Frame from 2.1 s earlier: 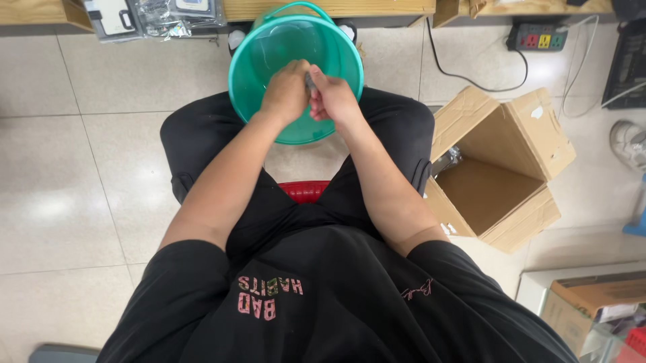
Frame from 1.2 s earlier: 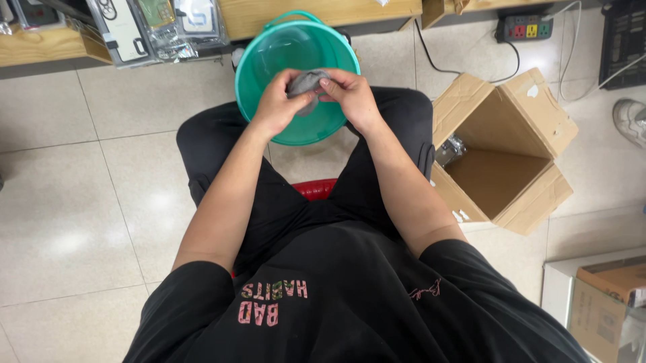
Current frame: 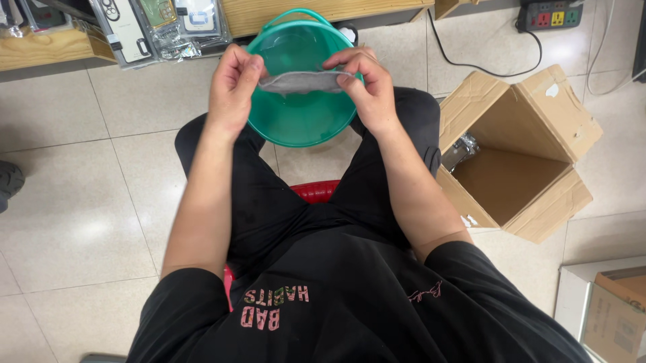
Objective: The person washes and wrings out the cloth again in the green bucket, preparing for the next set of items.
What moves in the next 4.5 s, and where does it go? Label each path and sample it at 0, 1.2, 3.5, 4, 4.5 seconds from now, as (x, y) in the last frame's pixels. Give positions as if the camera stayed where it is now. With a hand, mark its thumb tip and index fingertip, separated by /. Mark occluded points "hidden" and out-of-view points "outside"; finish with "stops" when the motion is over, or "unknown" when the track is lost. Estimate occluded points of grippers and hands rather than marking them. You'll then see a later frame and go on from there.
grey cloth: (303, 82) (286, 109) (306, 159) (336, 168) hidden
left hand: (259, 65)/(253, 78) (190, 73)/(194, 90) (259, 130)/(228, 162) (281, 136)/(269, 148) unknown
right hand: (343, 82)/(347, 91) (379, 73)/(386, 81) unknown

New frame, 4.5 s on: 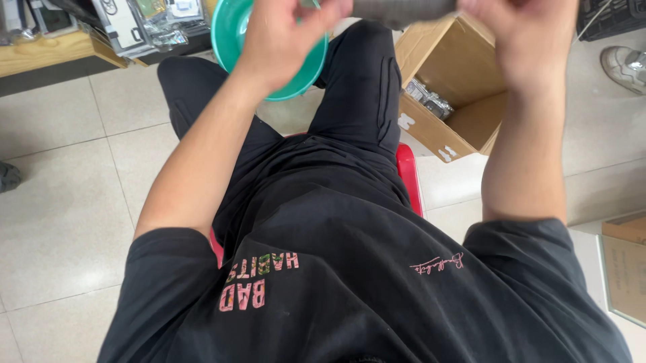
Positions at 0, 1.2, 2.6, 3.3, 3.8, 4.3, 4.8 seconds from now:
grey cloth: hidden (372, 99) (368, 99) (387, 53) (369, 97) (369, 102) (366, 97)

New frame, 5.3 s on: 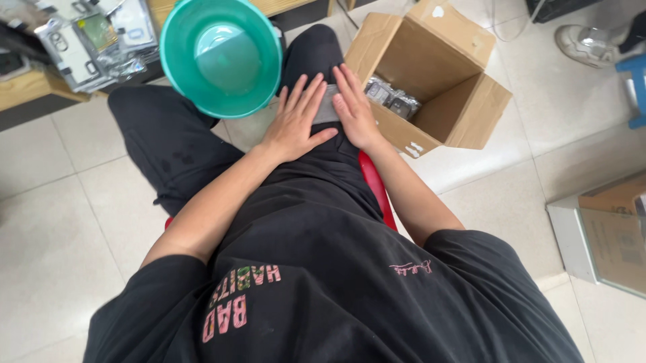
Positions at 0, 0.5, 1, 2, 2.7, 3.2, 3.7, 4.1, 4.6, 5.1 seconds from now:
grey cloth: (327, 104) (320, 103) (325, 113) (323, 99) (299, 89) (301, 94) (294, 91) (255, 77) (236, 79) (201, 5)
green plastic bucket: (221, 57) (221, 57) (221, 53) (111, 1) (14, 118) (71, 157) (84, 144) stops
left hand: (338, 134)/(327, 88) (307, 124)/(296, 82) (192, 55)/(164, 57) (96, 66)/(90, 66) (40, 173)/(70, 170) (112, 182)/(129, 184) (120, 170)/(144, 178) (145, 164)/(160, 170) (246, 84)/(223, 29) outside
right hand: (336, 98)/(335, 72) (336, 105)/(351, 93) (336, 114)/(349, 96) (342, 97)/(340, 82) (318, 88)/(311, 78) (321, 90)/(311, 78) (315, 86)/(307, 74) (268, 69)/(262, 59) (242, 83)/(219, 63) outside

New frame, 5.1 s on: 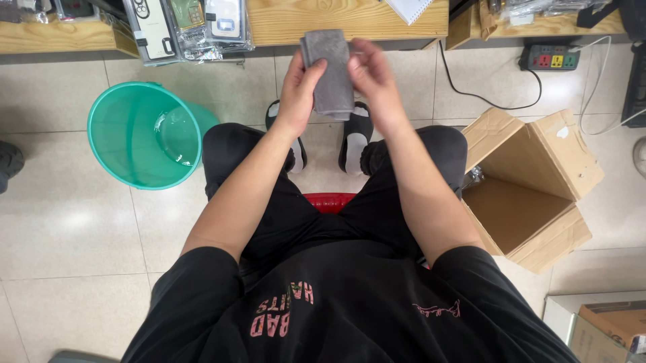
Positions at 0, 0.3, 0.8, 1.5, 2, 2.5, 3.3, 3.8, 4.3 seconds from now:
grey cloth: (329, 73) (326, 63) (309, 95) (302, 97) (339, 65) (413, 112) (402, 177) (420, 153) (396, 157)
packaged blue-trimmed phone case: (226, 17) (226, 17) (226, 17) (237, 21) (277, 46) (379, 128) (398, 164) (395, 159) (396, 157)
left hand: (327, 65)/(329, 50) (311, 54)/(336, 47) (222, 8)/(214, 18) (259, 49)/(208, 20) (283, 69)/(269, 57) (367, 131)/(376, 112) (382, 148)/(412, 157) (380, 140)/(419, 147) (380, 139)/(415, 136)
right hand: (353, 67)/(356, 45) (317, 95)/(332, 39) (318, 102)/(307, 79) (312, 107)/(299, 82) (351, 78)/(350, 41) (397, 149)/(388, 119) (371, 225)/(383, 181) (391, 168)/(408, 128) (368, 178)/(396, 129)

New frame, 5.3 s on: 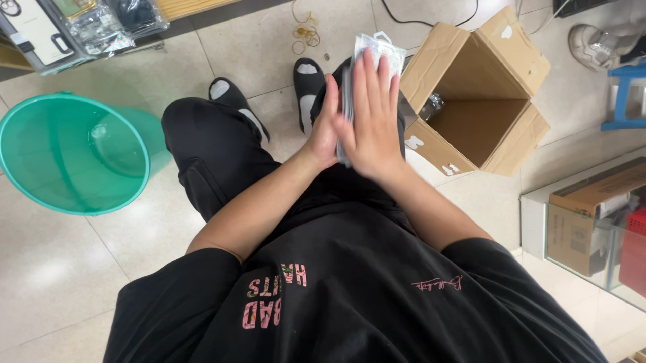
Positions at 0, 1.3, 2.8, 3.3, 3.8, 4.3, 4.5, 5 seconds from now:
grey cloth: (355, 106) (386, 60) (342, 111) (331, 120) (303, 143) (294, 168) (298, 203) (305, 219)
packaged blue-trimmed phone case: (369, 96) (357, 114) (315, 116) (304, 124) (250, 115) (253, 129) (226, 144) (273, 165)
left hand: (330, 84)/(372, 74) (352, 128)/(357, 82) (310, 88)/(292, 93) (288, 99)/(272, 94) (205, 87)/(196, 74) (251, 114)/(194, 81) (180, 142)/(207, 99) (211, 182)/(267, 139)
right hand: (337, 119)/(360, 68) (402, 14)/(408, 60) (338, 115)/(339, 104) (317, 126)/(333, 116) (285, 164)/(312, 145) (280, 193)/(302, 157) (305, 237)/(298, 184) (288, 272)/(277, 201)

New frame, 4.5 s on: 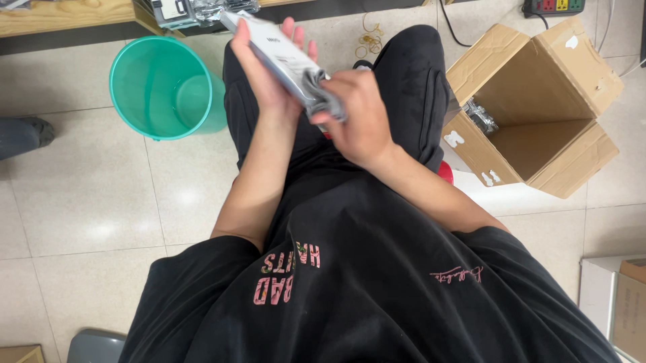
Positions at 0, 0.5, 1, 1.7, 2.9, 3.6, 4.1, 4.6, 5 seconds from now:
grey cloth: (323, 97) (327, 123) (345, 117) (324, 142) (373, 106) (411, 100) (429, 80) (357, 124) (370, 102)
packaged blue-trimmed phone case: (279, 63) (311, 70) (318, 76) (327, 108) (348, 152) (366, 137) (369, 136) (315, 95) (354, 127)
left hand: (244, 35)/(274, 25) (257, 66)/(312, 41) (276, 73)/(335, 47) (273, 102)/(338, 93) (350, 123)/(344, 114) (375, 142)/(373, 132) (371, 140)/(365, 122) (294, 64)/(286, 59) (340, 86)/(335, 89)
right hand: (322, 126)/(328, 86) (299, 173)/(306, 100) (323, 147)/(347, 78) (309, 191)/(312, 112) (386, 71)/(386, 101) (420, 56)/(411, 88) (453, 47)/(409, 40) (361, 113)/(360, 110) (383, 74)/(378, 81)

